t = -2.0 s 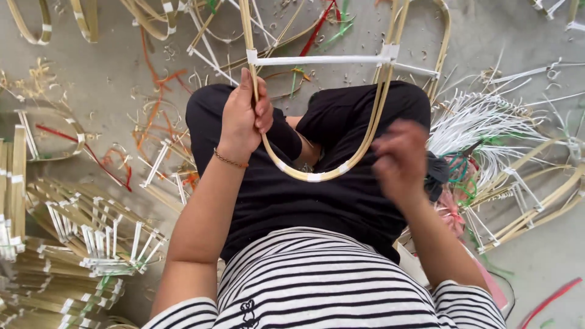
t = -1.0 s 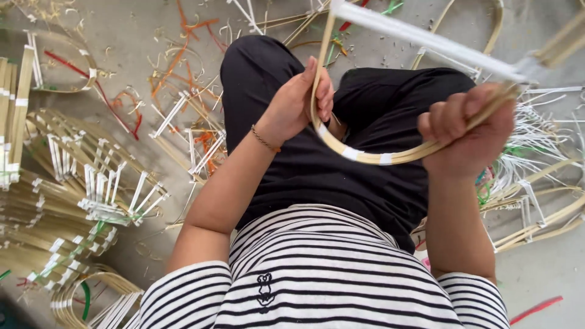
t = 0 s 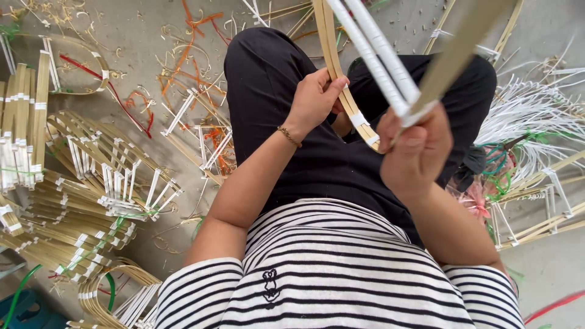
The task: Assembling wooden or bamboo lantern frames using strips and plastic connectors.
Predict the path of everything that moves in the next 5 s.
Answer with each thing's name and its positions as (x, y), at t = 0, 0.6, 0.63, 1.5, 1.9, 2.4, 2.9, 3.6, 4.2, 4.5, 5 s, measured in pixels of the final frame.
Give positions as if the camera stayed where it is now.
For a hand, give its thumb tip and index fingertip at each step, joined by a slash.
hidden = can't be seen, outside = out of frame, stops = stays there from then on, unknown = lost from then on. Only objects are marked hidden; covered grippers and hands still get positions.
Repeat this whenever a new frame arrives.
U-shaped bamboo frame with white crossbars: (384, 59) (392, 50) (392, 48) (411, 73) (399, 83) (446, 39) (257, 124) (266, 126) (310, 99) (268, 103) (305, 145)
red-handled pruning shears: hidden hidden hidden hidden hidden hidden hidden hidden hidden (429, 155) (445, 159)
left hand: (344, 79)/(346, 83) (322, 33)/(323, 31) (320, 33)/(319, 28) outside outside outside (358, 134)/(349, 134) (376, 169)/(361, 156) (345, 56)/(363, 39) (300, 2)/(307, 2) (371, 100)/(392, 72)
right hand: (428, 139)/(403, 127) (468, 98)/(428, 118) (467, 97)/(427, 113) (557, 62)/(500, 54) (515, 99)/(478, 81) (570, 78)/(514, 51) (391, 139)/(377, 158) (385, 165)/(387, 180) (429, 169)/(439, 163) (429, 169)/(436, 166) (465, 182)/(482, 162)

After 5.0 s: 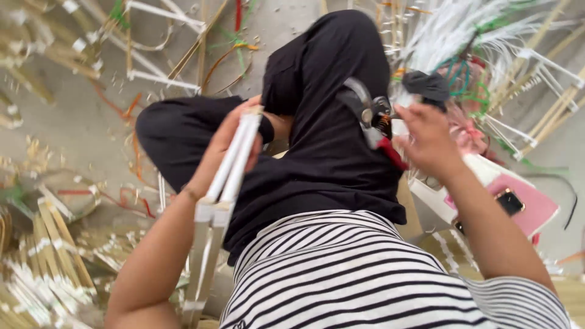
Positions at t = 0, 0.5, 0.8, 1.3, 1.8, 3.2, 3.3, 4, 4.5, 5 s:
U-shaped bamboo frame with white crossbars: (218, 210) (257, 239) (263, 245) (267, 246) (272, 249) (257, 164) (253, 171) (251, 69) (274, 64) (216, 85)
red-handled pruning shears: (375, 123) (390, 123) (398, 124) (375, 132) (327, 150) hidden hidden hidden hidden hidden
dark gray work glove: (427, 87) (427, 87) (427, 87) (427, 87) (427, 87) (427, 87) (430, 81) (300, 84) (260, 101) (280, 78)
left hand: (251, 135)/(255, 100) (270, 142)/(278, 114) (270, 147)/(276, 115) (277, 150)/(286, 126) (287, 154)/(295, 133) (211, 174)/(189, 141) (197, 207)/(175, 177) (256, 146)/(261, 128) (268, 155)/(271, 139) (256, 177)/(265, 162)
right hand: (405, 133)/(407, 106) (397, 141)/(398, 119) (387, 155)/(407, 112) (371, 180)/(361, 145) (349, 185)/(329, 129) (415, 103)/(430, 85) (426, 93)/(444, 69) (313, 85)/(308, 48) (257, 121)/(248, 101) (264, 74)/(260, 57)

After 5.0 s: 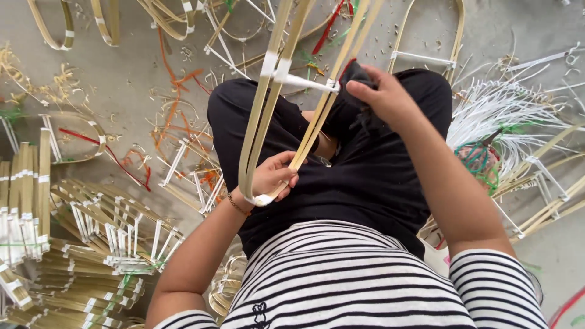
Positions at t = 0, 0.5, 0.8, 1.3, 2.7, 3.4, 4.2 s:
U-shaped bamboo frame with white crossbars: (297, 78) (302, 128) (294, 121) (328, 132) (334, 126) (403, 91) outside
dark gray work glove: (356, 96) (338, 118) (360, 110) (332, 127) (333, 116) (414, 68) (425, 130)
left hand: (294, 173)/(305, 163) (306, 155)/(312, 157) (308, 135)/(319, 145) (312, 160)/(316, 166) (319, 152)/(325, 158) (308, 158)/(322, 143) outside
right hand: (350, 86)/(348, 71) (329, 104)/(323, 104) (363, 95)/(338, 80) (328, 112)/(330, 105) (333, 119)/(336, 106) (403, 61)/(398, 54) (434, 122)/(429, 111)

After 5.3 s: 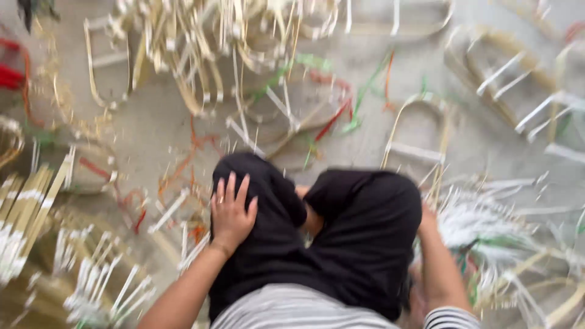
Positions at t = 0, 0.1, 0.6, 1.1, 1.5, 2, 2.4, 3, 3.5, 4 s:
U-shaped bamboo frame with white crossbars: (416, 154) (417, 165) (458, 205) (334, 229) (292, 184) (280, 191) (282, 194) (276, 204) (242, 213) (254, 198)
left hand: (252, 202)/(244, 178) (251, 210)/(244, 187) (259, 200)/(246, 174) (313, 202)/(309, 175) (273, 167)/(274, 149) (271, 173)/(263, 150) (267, 181)/(270, 161) (261, 192)/(270, 173) (213, 154)/(233, 140) (200, 147)/(219, 130)
right hand: (406, 209)/(418, 194) (407, 213)/(418, 197) (463, 190)/(472, 188) (424, 183)/(446, 181) (388, 189)/(396, 162) (345, 206)/(366, 167) (351, 212)/(366, 173) (365, 188)/(365, 166) (335, 229)/(340, 194) (319, 229)/(327, 194)

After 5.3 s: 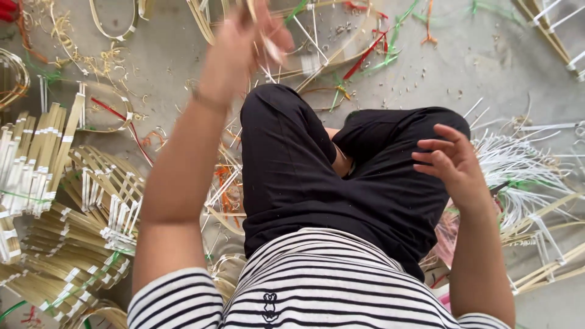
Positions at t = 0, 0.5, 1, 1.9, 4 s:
left hand: (265, 27)/(276, 25) (324, 94)/(317, 76) (320, 102)/(314, 86) (334, 120)/(329, 96) unknown
right hand: (435, 152)/(439, 127) (419, 177)/(418, 164) (439, 183)/(433, 166) (455, 166)/(445, 176) outside

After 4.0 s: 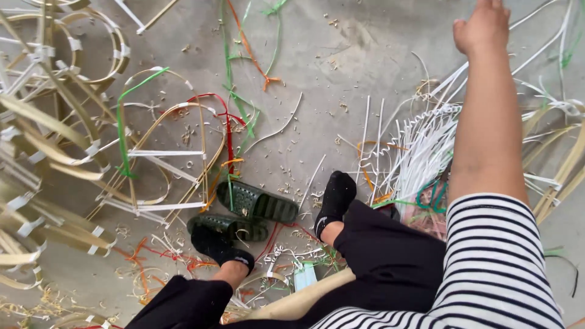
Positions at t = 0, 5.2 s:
right hand: (456, 24)/(477, 2) (316, 287)/(314, 275)

